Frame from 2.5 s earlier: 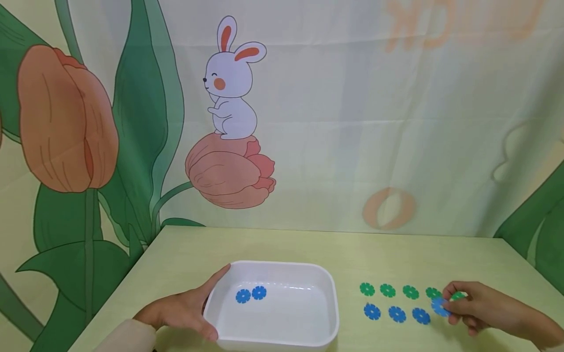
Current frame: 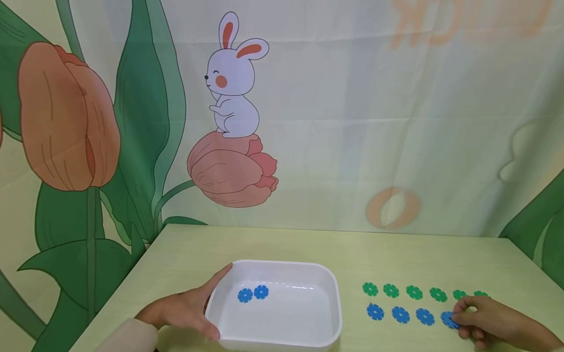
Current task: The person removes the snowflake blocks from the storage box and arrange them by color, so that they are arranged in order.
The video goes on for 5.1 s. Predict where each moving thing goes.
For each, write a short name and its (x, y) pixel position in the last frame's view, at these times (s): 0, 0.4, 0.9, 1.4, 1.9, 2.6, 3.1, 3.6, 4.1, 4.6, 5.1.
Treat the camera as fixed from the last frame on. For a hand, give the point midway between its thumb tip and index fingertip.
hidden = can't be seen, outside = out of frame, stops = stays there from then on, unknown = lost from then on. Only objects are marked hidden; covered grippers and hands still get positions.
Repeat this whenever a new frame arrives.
right hand: (439, 308) (437, 301) (406, 280) (379, 269) (356, 263) (320, 255) (293, 257) (266, 266) (248, 279) (246, 288) (252, 291)

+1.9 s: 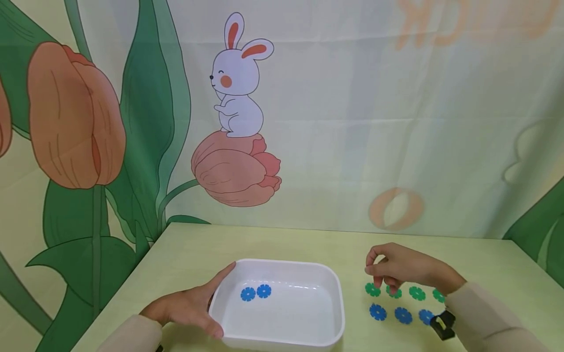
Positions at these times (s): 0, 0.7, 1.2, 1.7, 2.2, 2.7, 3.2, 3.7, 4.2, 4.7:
blue snowflake block: (248, 293) (248, 293) (248, 293) (248, 293) (248, 293) (248, 293) (250, 296) (255, 289) (272, 280) (293, 275)
right hand: (359, 263) (322, 255) (296, 257) (269, 265) (251, 278) (249, 287) (254, 290) (259, 282) (275, 271) (293, 265)

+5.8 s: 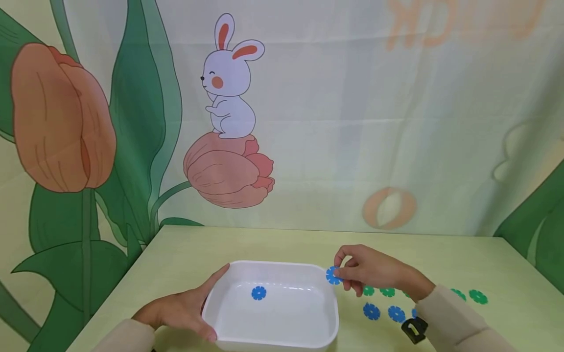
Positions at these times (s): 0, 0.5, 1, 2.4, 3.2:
blue snowflake block: (334, 275) (361, 274) (381, 272) (430, 282) (455, 293)
right hand: (330, 265) (354, 265) (373, 263) (418, 272) (443, 281)

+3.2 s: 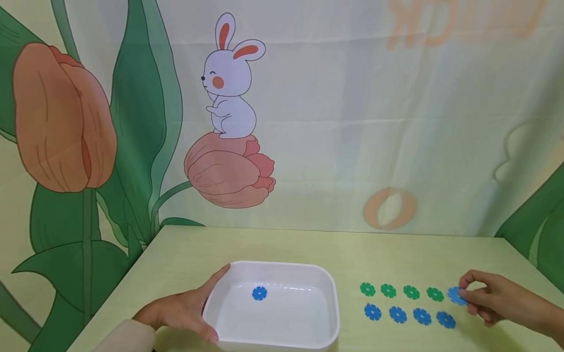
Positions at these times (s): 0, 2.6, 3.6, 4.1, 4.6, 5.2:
blue snowflake block: (457, 295) (471, 321) stops
right hand: (445, 283) (449, 289) (360, 257) (325, 249) (294, 248) (270, 257)

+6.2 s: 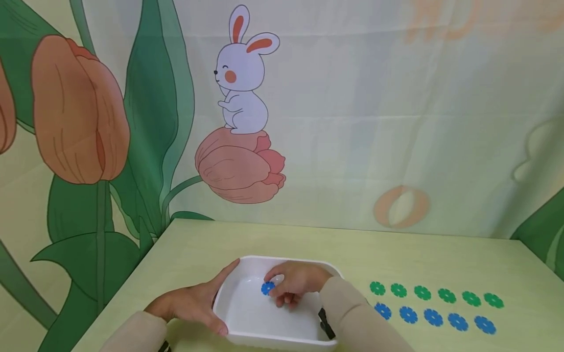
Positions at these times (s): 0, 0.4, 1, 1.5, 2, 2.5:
blue snowflake block: (268, 288) (274, 298) (276, 288) (293, 275) (331, 270) hidden
right hand: (268, 281) (275, 290) (278, 280) (292, 269) (325, 261) unknown

